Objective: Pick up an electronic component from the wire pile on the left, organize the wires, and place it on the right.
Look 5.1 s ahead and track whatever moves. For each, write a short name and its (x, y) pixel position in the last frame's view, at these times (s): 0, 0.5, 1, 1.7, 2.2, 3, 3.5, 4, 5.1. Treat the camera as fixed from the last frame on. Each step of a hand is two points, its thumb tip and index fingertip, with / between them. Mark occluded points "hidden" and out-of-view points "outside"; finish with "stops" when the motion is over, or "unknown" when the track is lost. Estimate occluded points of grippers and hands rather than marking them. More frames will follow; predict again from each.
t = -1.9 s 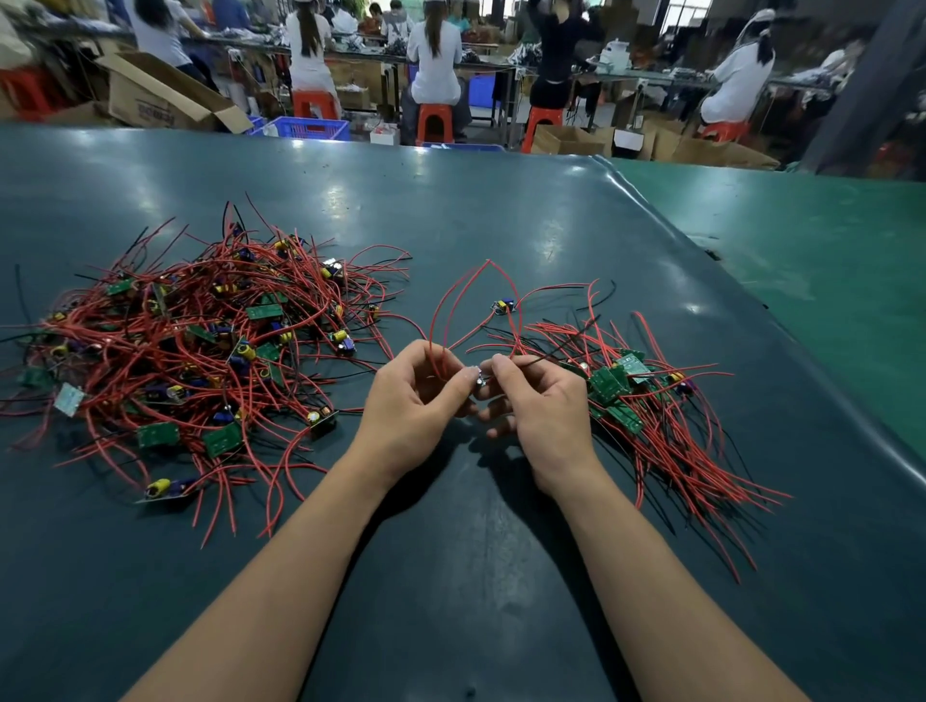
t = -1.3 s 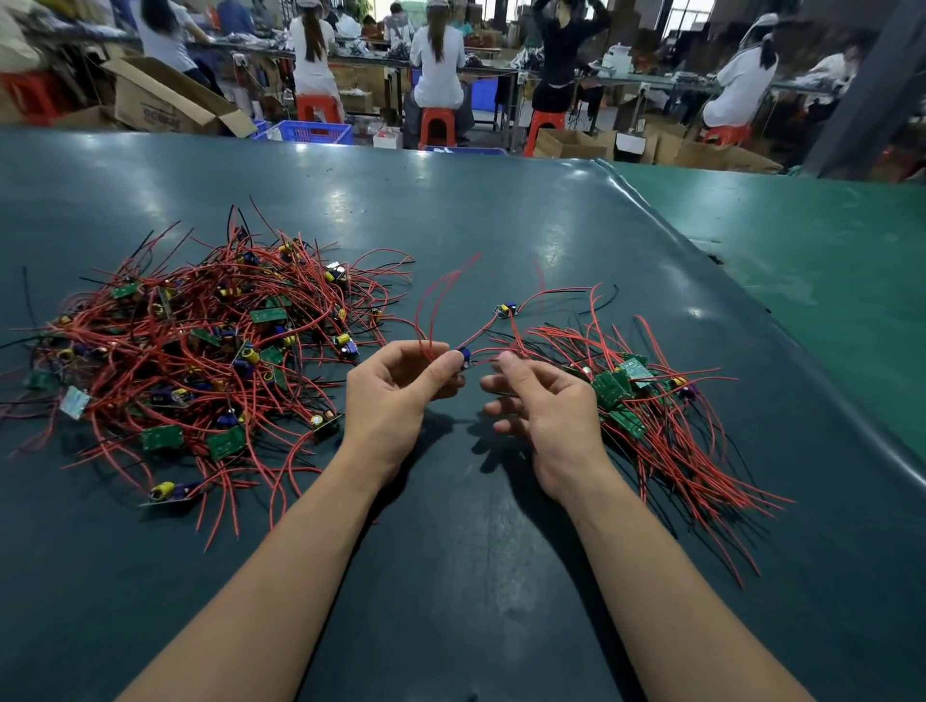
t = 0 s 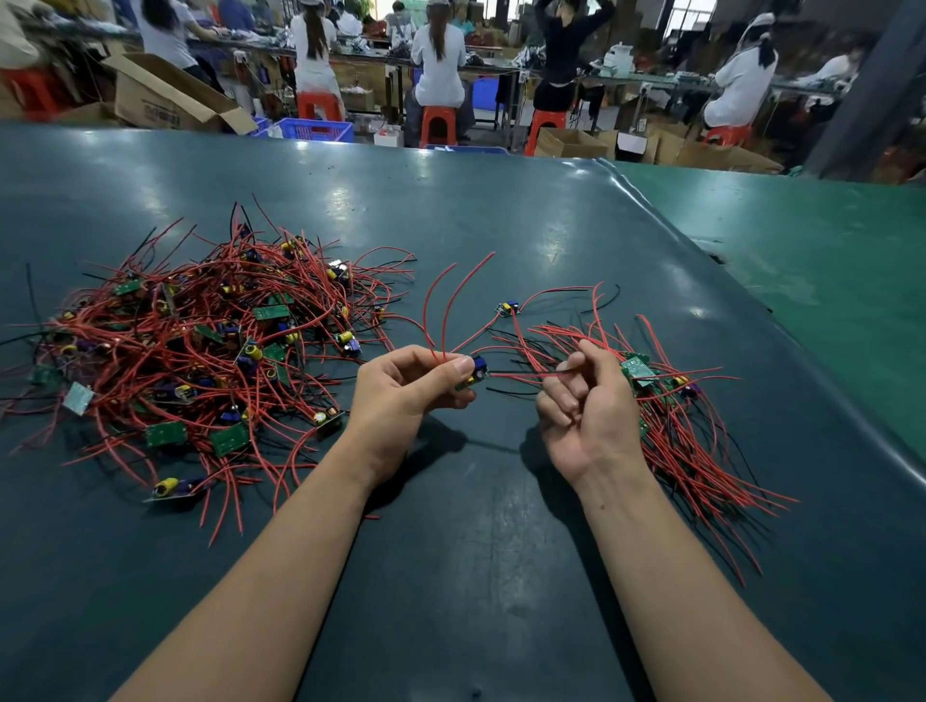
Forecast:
small green circuit board with wires: (473, 371) (470, 370) (469, 365) (455, 363) (438, 356) (481, 419) (482, 407) (479, 422) (475, 418)
left hand: (471, 367)/(468, 369) (464, 367)/(462, 368) (462, 364)/(459, 362) (447, 348)/(439, 360) (421, 330)/(419, 339) (488, 387)/(516, 410) (490, 381)/(493, 403) (493, 400)/(501, 424) (501, 402)/(504, 419)
right hand: (576, 340)/(573, 359) (584, 334)/(584, 365) (512, 346)/(496, 360) (598, 332)/(616, 314) (572, 339)/(584, 358) (502, 356)/(479, 365) (484, 369)/(479, 372) (533, 343)/(527, 334) (563, 326)/(555, 322)

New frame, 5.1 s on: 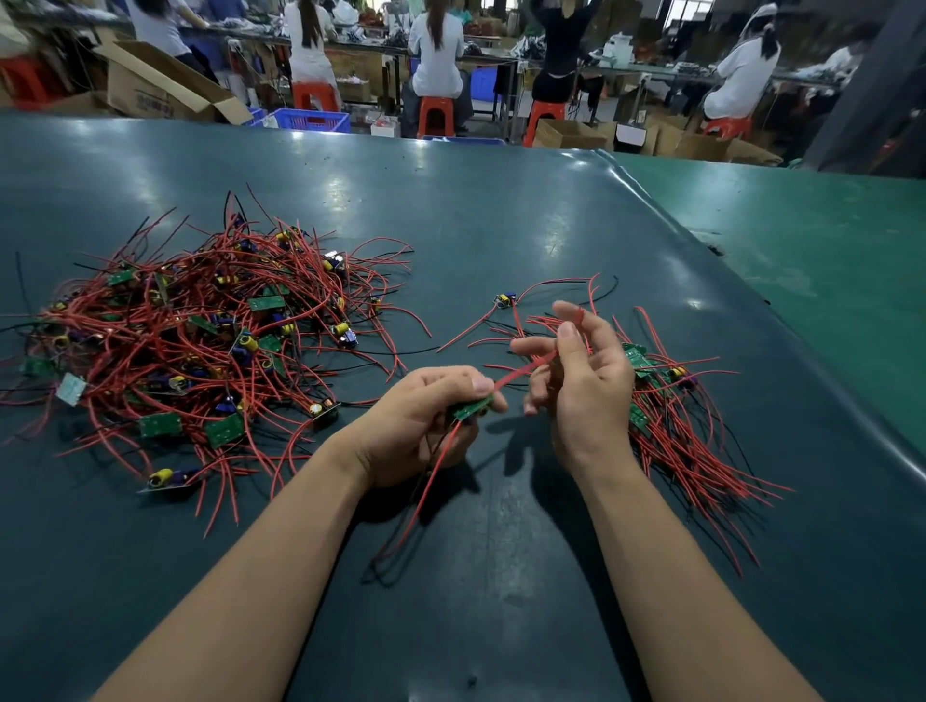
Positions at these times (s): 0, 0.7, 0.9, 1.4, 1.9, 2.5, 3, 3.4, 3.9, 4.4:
small green circuit board with wires: (472, 408) (641, 321) (650, 381) stops
small green circuit board with wires: (323, 412) hidden hidden hidden (309, 407) (485, 375) (474, 354) (478, 358) (470, 359) (460, 353)
left hand: (499, 393)/(501, 410) (366, 306)/(403, 328) (400, 343)/(400, 331) (381, 361)/(377, 358) (352, 351)/(342, 354) (468, 355)/(452, 371) (466, 355)/(464, 354) (479, 369)/(463, 363) (479, 365)/(474, 373) (474, 355)/(472, 365)
right hand: (561, 317)/(553, 312) (612, 304)/(593, 333) (627, 344)/(604, 349) (594, 327)/(548, 350) (562, 332)/(529, 355) (490, 349)/(476, 357) (497, 357)/(504, 345) (486, 353)/(486, 358) (497, 344)/(498, 356) (563, 329)/(557, 335)

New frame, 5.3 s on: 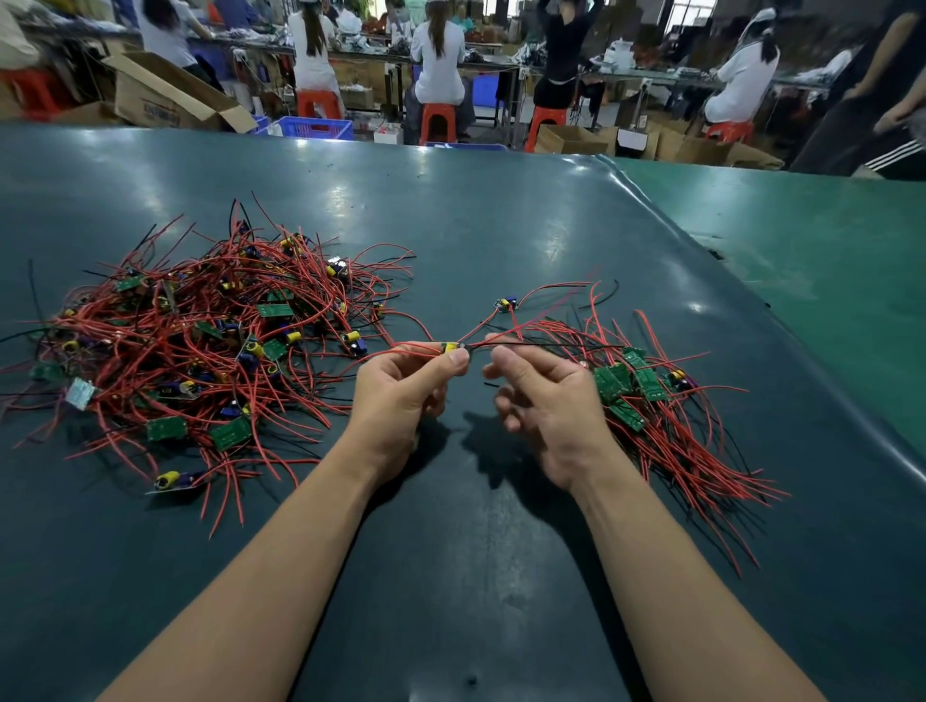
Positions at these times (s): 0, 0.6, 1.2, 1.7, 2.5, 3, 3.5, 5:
small green circuit board with wires: (454, 350) (424, 335) (440, 364) (475, 371) (466, 362) (490, 362) (487, 371) hidden
left hand: (464, 356)/(463, 359) (430, 335)/(419, 336) (453, 366)/(430, 356) (475, 379)/(466, 360) (466, 362)/(455, 345) (471, 360)/(484, 336) (468, 369)/(485, 346) (487, 370)/(486, 352)
right hand: (491, 357)/(485, 353) (587, 322)/(573, 333) (463, 376)/(464, 347) (504, 351)/(488, 377) (616, 320)/(579, 334) (468, 368)/(454, 410) (490, 362)/(470, 400) (505, 346)/(488, 351)

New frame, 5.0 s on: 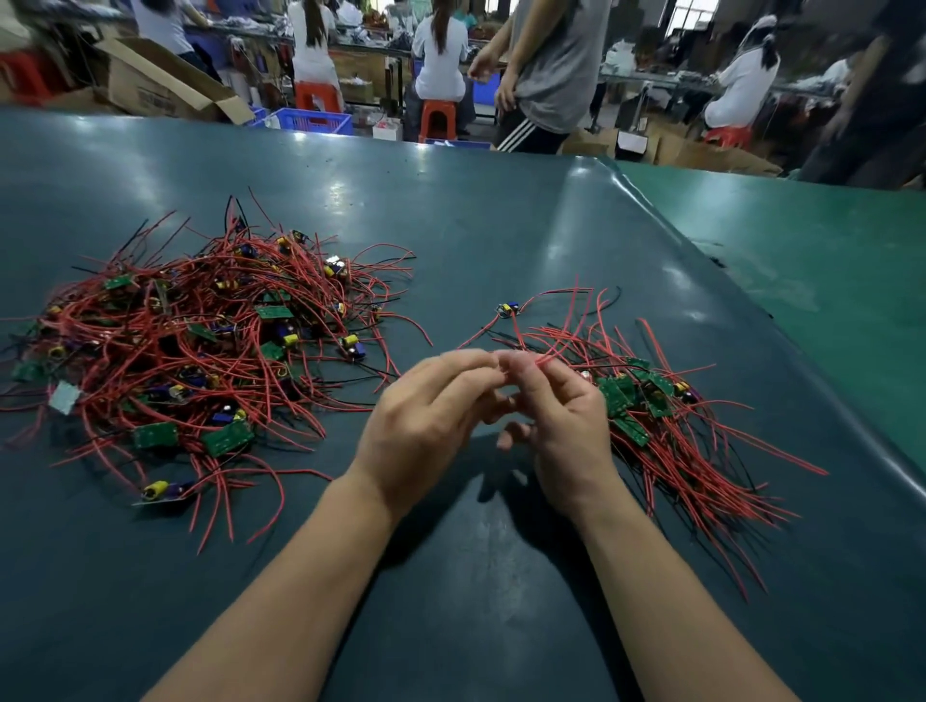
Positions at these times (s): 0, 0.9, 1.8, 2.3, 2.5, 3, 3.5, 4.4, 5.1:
small green circuit board with wires: (503, 376) (465, 354) (495, 425) (483, 424) (475, 427) (468, 438) (477, 448) (491, 369) (493, 380)
left hand: (492, 381)/(492, 363) (451, 347)/(450, 335) (501, 400)/(508, 414) (504, 394)/(505, 410) (507, 404)/(501, 417) (502, 418)/(491, 427) (509, 429)/(506, 440) (490, 381)/(487, 354) (508, 401)/(491, 388)
right hand: (512, 358)/(494, 363) (492, 376)/(491, 346) (493, 376)/(484, 387) (526, 354)/(505, 357) (544, 349)/(522, 344) (559, 349)/(546, 339) (565, 338)/(543, 337) (525, 352)/(510, 355) (557, 343)/(539, 348)

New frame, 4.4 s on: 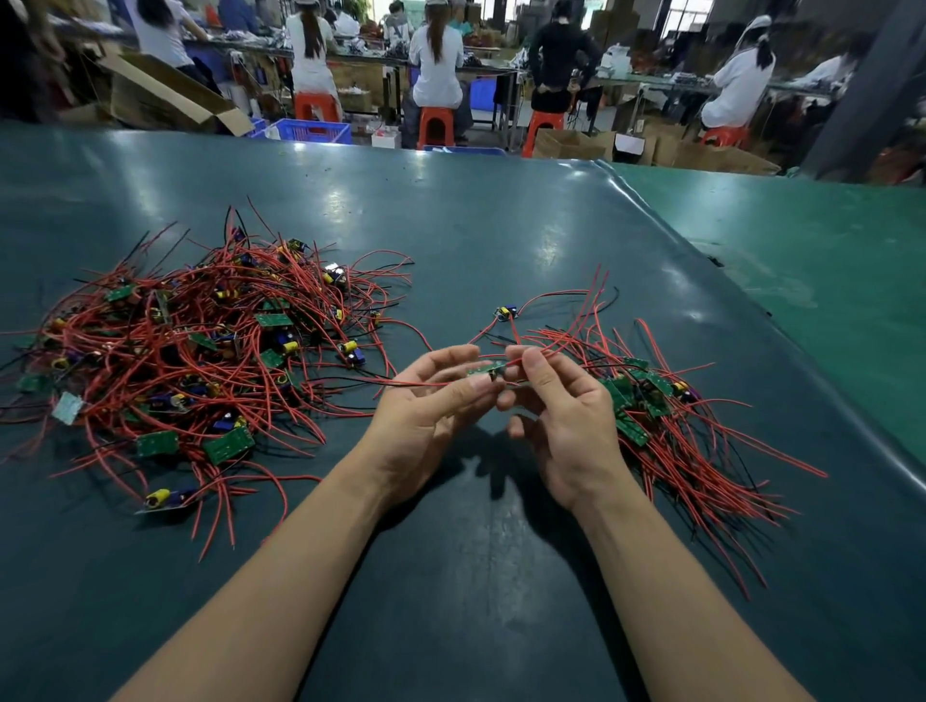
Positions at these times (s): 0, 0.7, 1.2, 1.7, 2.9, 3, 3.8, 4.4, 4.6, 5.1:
small green circuit board with wires: (488, 372) (490, 384) (479, 386) (478, 379) (633, 362) stops
small green circuit board with wires: hidden hidden hidden hidden hidden hidden (350, 360) (453, 342) (452, 335) (515, 407)
left hand: (487, 384)/(483, 357) (504, 404)/(488, 392) (483, 408)/(474, 395) (481, 400)/(478, 384) (406, 356)/(409, 353) (379, 356)/(367, 336) (357, 385)/(343, 317) (458, 357)/(427, 326) (431, 344)/(424, 327) (503, 414)/(514, 406)
right hand: (521, 354)/(506, 358) (553, 345)/(535, 351) (583, 347)/(577, 360) (613, 332)/(581, 359) (565, 343)/(545, 387) (565, 344)/(543, 389) (547, 350)/(529, 395) (487, 378)/(474, 401) (500, 362)/(478, 373) (522, 356)/(510, 362)

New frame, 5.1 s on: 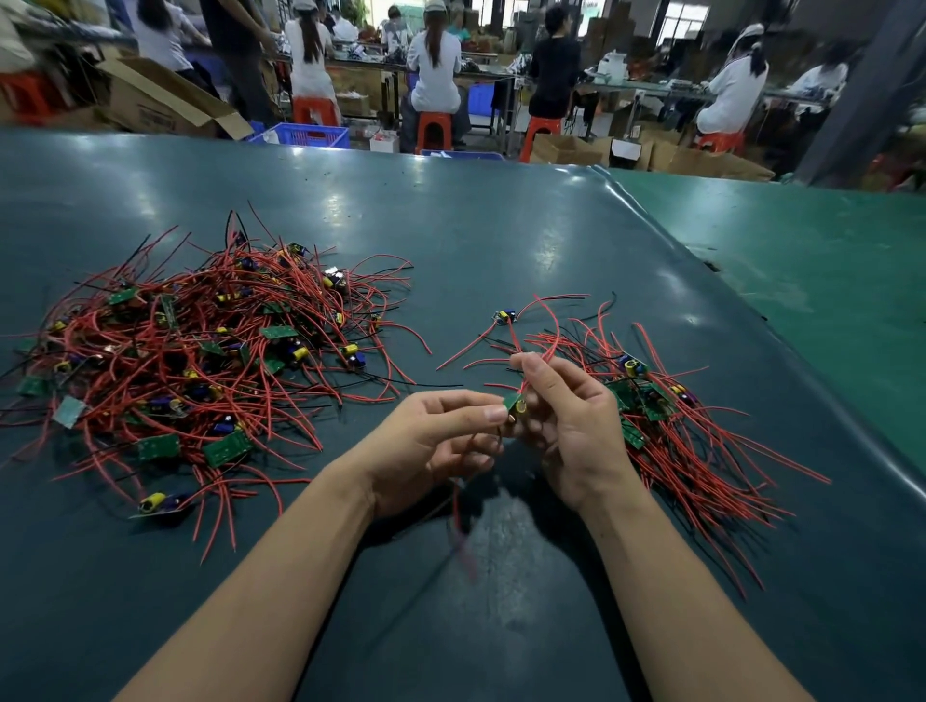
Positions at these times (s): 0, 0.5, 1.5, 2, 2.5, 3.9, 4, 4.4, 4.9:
small green circuit board with wires: (515, 410) (506, 369) (462, 364) (450, 390) (501, 429) (473, 435) (474, 438) (467, 440) (453, 347)
left hand: (503, 417)/(514, 408) (490, 395)/(505, 362) (450, 347)/(472, 367) (461, 359)/(474, 371) (510, 410)/(512, 413) (494, 418)/(505, 433) (495, 422)/(500, 441) (488, 427)/(499, 447) (448, 348)/(472, 348)
right hand: (522, 359)/(510, 365) (531, 361)/(529, 346) (485, 386)/(491, 378) (486, 377)/(475, 380) (492, 376)/(498, 395) (574, 340)/(559, 374) (568, 345)/(565, 383) (577, 339)/(563, 374) (488, 380)/(485, 358)

